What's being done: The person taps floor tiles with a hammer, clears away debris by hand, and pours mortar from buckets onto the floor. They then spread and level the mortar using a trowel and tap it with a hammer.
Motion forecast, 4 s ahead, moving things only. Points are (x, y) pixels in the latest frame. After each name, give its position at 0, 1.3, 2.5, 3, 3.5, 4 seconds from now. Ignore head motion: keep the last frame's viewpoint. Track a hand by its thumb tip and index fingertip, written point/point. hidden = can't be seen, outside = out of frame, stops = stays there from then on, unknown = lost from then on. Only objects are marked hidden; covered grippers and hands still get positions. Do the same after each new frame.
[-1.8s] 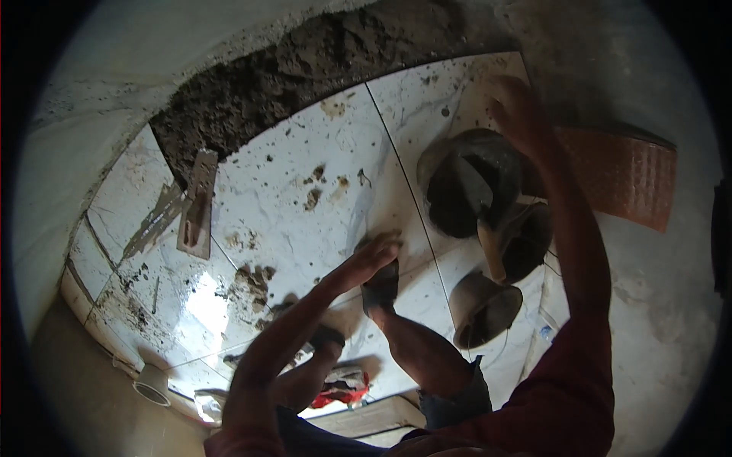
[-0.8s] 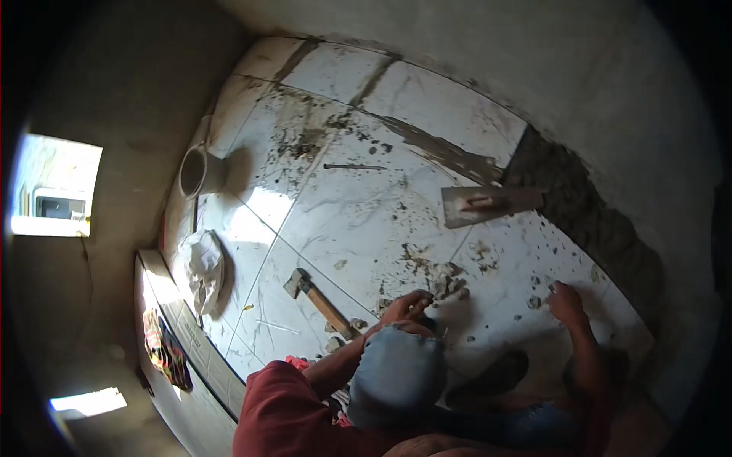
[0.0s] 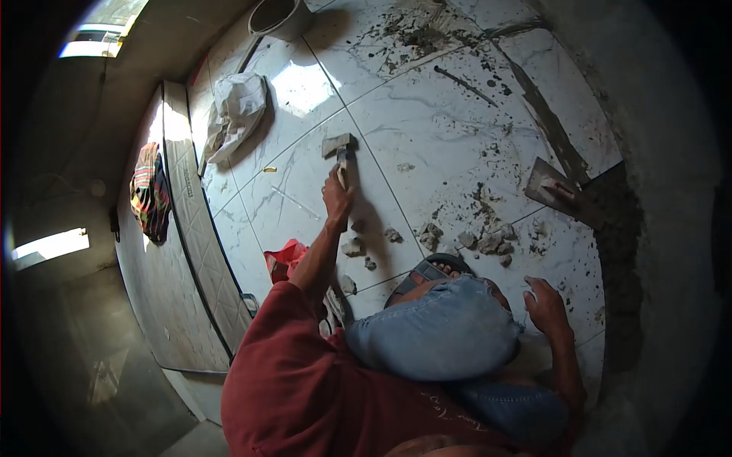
hatchet-style hammer with wooden handle: (342, 169) (327, 163) stops
bunch of broken mortar chunks: (475, 241) (475, 241) (475, 241) (475, 241) (483, 228) (485, 238)
left hand: (351, 185)/(338, 163) (344, 223)/(326, 214) (425, 177)/(426, 158) (428, 180)/(425, 148) (478, 216)/(484, 189) (473, 220)/(479, 192)
right hand: (528, 293)/(530, 278) (534, 291)/(537, 278) (467, 296)/(462, 286) (471, 274)/(467, 257) (495, 341)/(508, 337) (492, 372)/(510, 375)

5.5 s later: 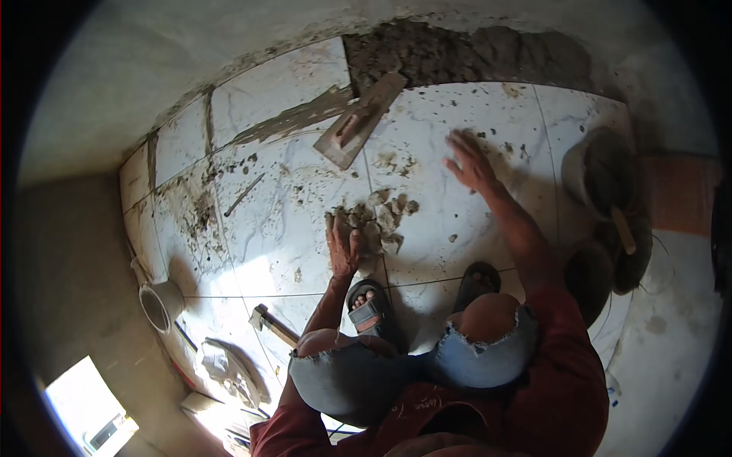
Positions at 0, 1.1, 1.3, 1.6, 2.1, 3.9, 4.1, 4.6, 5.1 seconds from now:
bunch of broken mortar chunks: (375, 223) (386, 223) (404, 233) (430, 225) (590, 291) (563, 284) stops
left hand: (357, 229)/(337, 211) (371, 218)/(363, 199) (374, 214)/(379, 204) (428, 194)/(436, 184) (611, 296)/(619, 278) (384, 259)/(388, 246) (365, 242)/(367, 229) (371, 258)/(375, 249) (380, 251)/(372, 227)
right hand: (444, 163)/(446, 140) (379, 222)/(376, 202) (396, 219)/(389, 210) (442, 215)/(447, 195) (620, 296)/(618, 276) (393, 279)/(382, 251) (395, 261)/(388, 238) (568, 281)/(583, 257) (449, 270)/(456, 237)

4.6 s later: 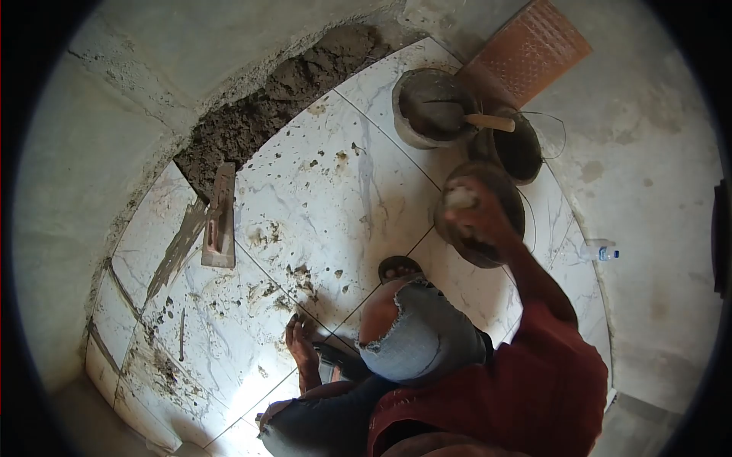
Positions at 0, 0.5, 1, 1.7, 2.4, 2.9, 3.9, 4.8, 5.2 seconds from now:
pointed trowel with wooden handle: (463, 118) (463, 118) (463, 118) (463, 118) (463, 118) (461, 114) (457, 106) (472, 146) (447, 165)
left hand: (295, 321)/(296, 312) (298, 310)/(279, 297) (297, 322)/(282, 307) (294, 321)/(290, 310) (284, 339)/(281, 330) (283, 334)/(279, 326) stops
right hand: (445, 218)/(447, 189) (357, 286)/(340, 258) (305, 293)/(297, 287) (443, 204)/(446, 202) (323, 281)/(321, 281) (456, 206)/(452, 200) (497, 128)/(492, 109) (501, 178)/(493, 172) (466, 191)/(453, 190)

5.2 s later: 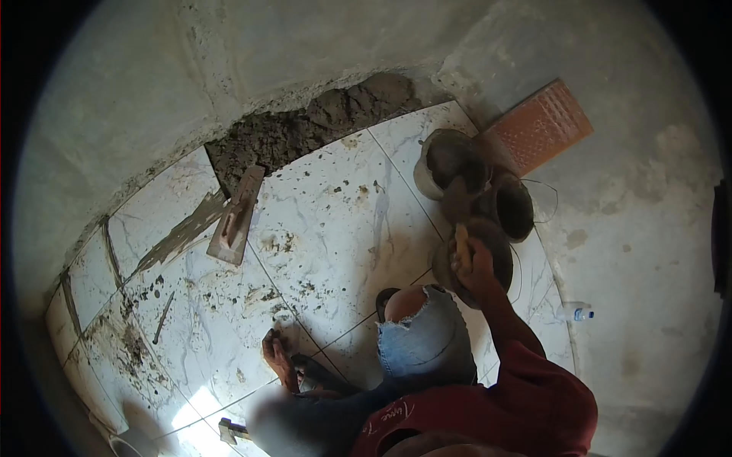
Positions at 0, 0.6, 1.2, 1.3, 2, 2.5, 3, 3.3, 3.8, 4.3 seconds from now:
pointed trowel with wooden handle: (459, 214) (407, 189) (175, 299) (167, 288) (129, 308) (124, 340) (106, 338) (74, 328) (98, 348) (112, 350)
left hand: (274, 338)/(274, 330) (279, 335)/(278, 325) (204, 372)/(203, 362) (184, 391)/(181, 389) (161, 398)/(159, 407) (160, 397)/(158, 407) unknown
right hand: (472, 236)/(460, 234) (413, 237)/(423, 210) (212, 314)/(202, 295) (192, 303)/(189, 287) (148, 319)/(147, 308) (133, 336)/(133, 326) (104, 323)/(104, 317) (83, 325)/(77, 317) (91, 326)/(85, 328) (106, 327)/(101, 329)

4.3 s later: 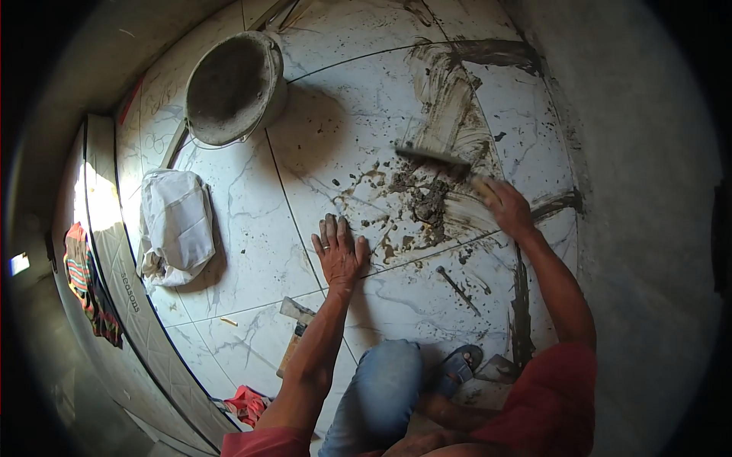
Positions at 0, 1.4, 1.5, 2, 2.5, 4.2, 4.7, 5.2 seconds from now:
pointed trowel with wooden handle: (446, 163) (478, 184) (456, 210) (458, 215) (396, 275) outside outside outside
left hand: (361, 237)/(341, 217) (365, 240)/(340, 217) (365, 240)/(341, 218) (386, 245)/(369, 213) (400, 243)/(387, 217) (408, 242)/(419, 252) (528, 358)/(535, 335) (439, 335)/(444, 321)
right hand: (489, 192)/(487, 172) (507, 224)/(506, 211) (498, 242)/(497, 226) (492, 253)/(489, 240) (410, 305)/(412, 291) outside outside outside

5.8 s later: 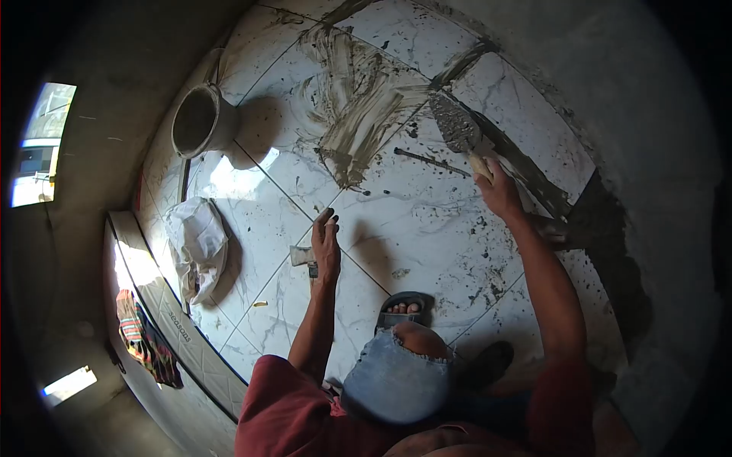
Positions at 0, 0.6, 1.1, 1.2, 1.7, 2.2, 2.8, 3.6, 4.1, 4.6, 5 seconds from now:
pointed trowel with wooden handle: (462, 135) (421, 102) (481, 146) (440, 155) (383, 143) (333, 142) (381, 139) (369, 194) (366, 201) (589, 281) outside
thin metal chisel: (432, 161) (432, 161) (471, 222) (477, 234) stops
left hand: (330, 217)/(329, 208) (427, 187)/(430, 171) (473, 228)/(476, 222) (472, 246)/(478, 236) (291, 193)/(281, 189) (293, 185)/(279, 180) (296, 185)/(287, 177) (345, 175)/(337, 162) (318, 190)/(315, 173) (360, 184)/(377, 168) (595, 296)/(591, 285)
right hand: (477, 173)/(487, 157) (444, 142)/(452, 128) (498, 181)/(499, 172) (465, 186)/(465, 178) (418, 162)/(420, 150) (372, 127)/(367, 116) (422, 161)/(423, 147) (371, 238)/(381, 225) (389, 239)/(392, 229) (598, 341)/(599, 323) outside

